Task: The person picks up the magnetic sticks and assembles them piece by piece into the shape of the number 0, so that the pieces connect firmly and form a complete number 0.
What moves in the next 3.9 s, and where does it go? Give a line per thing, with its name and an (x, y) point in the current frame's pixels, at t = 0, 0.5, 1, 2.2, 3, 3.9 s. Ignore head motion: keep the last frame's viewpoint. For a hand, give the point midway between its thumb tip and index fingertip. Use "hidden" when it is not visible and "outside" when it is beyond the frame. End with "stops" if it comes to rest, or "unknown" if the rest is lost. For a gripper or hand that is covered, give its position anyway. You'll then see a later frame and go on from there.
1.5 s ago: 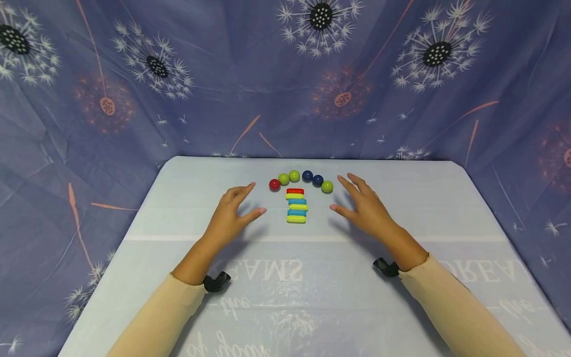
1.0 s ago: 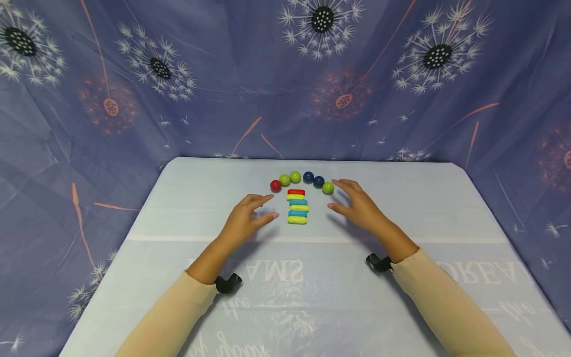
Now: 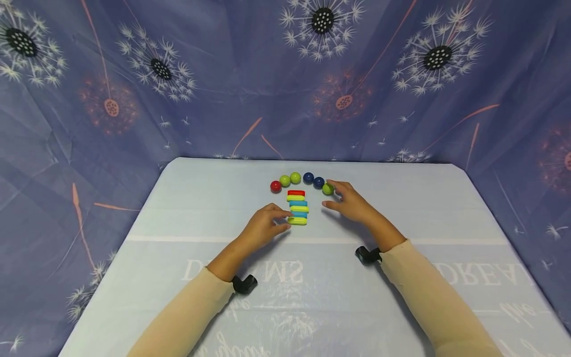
green magnetic ball: (327, 189) (327, 189) (327, 199) (319, 220) (316, 223) (316, 224)
left hand: (292, 223) (294, 224) (294, 225) (295, 226) (295, 226) (283, 201)
right hand: (326, 192) (327, 192) (327, 199) (317, 221) stops

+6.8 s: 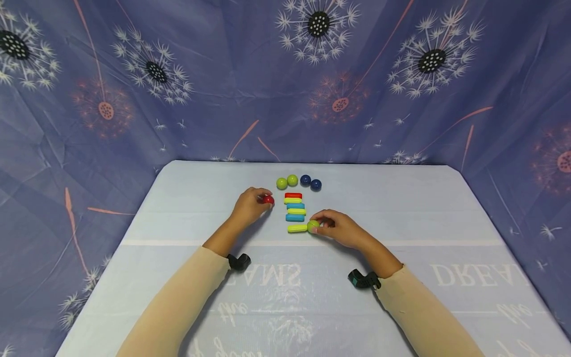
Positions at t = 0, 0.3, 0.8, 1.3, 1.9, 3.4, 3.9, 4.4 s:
red magnetic ball: (269, 200) (270, 205) (272, 213) (275, 220) (281, 226) stops
left hand: (271, 201) (272, 207) (273, 215) (275, 223) (281, 228) (291, 217) (293, 219) (294, 222)

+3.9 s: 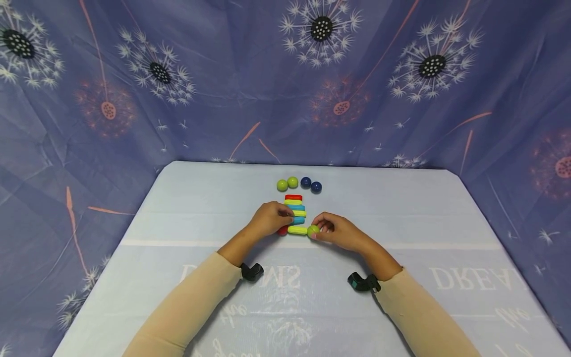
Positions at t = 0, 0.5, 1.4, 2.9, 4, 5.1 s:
light blue magnetic stick: (296, 220) (297, 221) (297, 212) (274, 234) (279, 240) (280, 240)
left hand: (293, 220) (294, 223) (295, 216) (276, 225) (283, 225) (282, 223)
right hand: (312, 233) (312, 234) (313, 234) (313, 228) (312, 226) (315, 216)

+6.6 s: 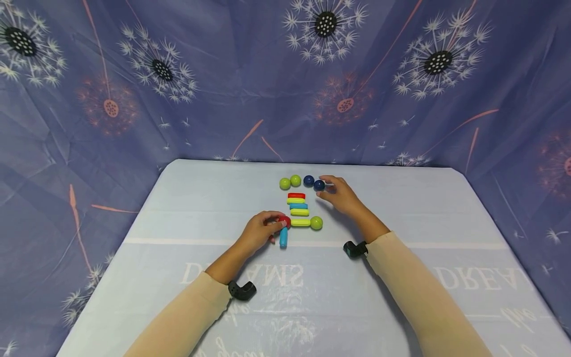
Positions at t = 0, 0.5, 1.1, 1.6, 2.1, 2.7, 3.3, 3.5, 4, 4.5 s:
dark blue magnetic ball: (319, 185) (319, 185) (321, 190) (319, 190) (317, 194) (309, 206) (297, 229) (292, 235) (282, 256) (281, 258)
right hand: (319, 185) (318, 186) (321, 189) (318, 189) (316, 193) (309, 207) (295, 232) (291, 239) (281, 258) (280, 260)

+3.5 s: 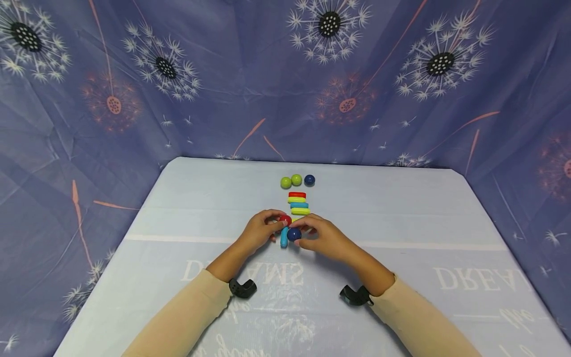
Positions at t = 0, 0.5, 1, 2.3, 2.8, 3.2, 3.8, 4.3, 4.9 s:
dark blue magnetic ball: (294, 234) (283, 254) (282, 256) (283, 254) (283, 254) (283, 254) (283, 254) (281, 254) (278, 256)
left hand: (286, 221) (286, 220) (286, 220) (287, 221) (287, 221) (286, 219) (294, 211) (300, 212) (304, 215)
right hand: (293, 237) (282, 256) (281, 259) (287, 245) (302, 223) (310, 218) (312, 221) (311, 223) (310, 228)

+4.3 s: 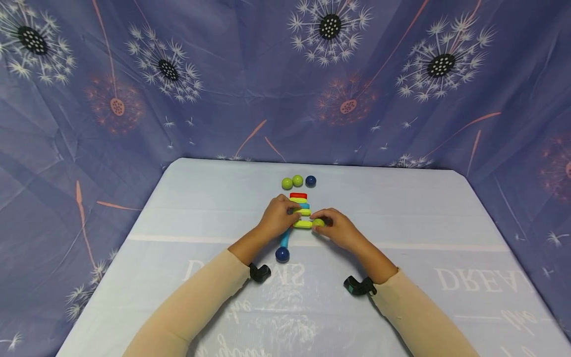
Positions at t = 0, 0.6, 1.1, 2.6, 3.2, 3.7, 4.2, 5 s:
light blue magnetic stick: (285, 240) (282, 244) (282, 244) (287, 230) stops
dark blue magnetic ball: (282, 255) (279, 256) (279, 256) (285, 246) stops
yellow magnetic stick: (302, 212) (303, 215) (301, 211) (281, 214) (286, 231) (282, 245) (282, 260) (283, 262)
left hand: (301, 212) (305, 216) (303, 212) (282, 210) (288, 226) (285, 239) (282, 251) (283, 246)

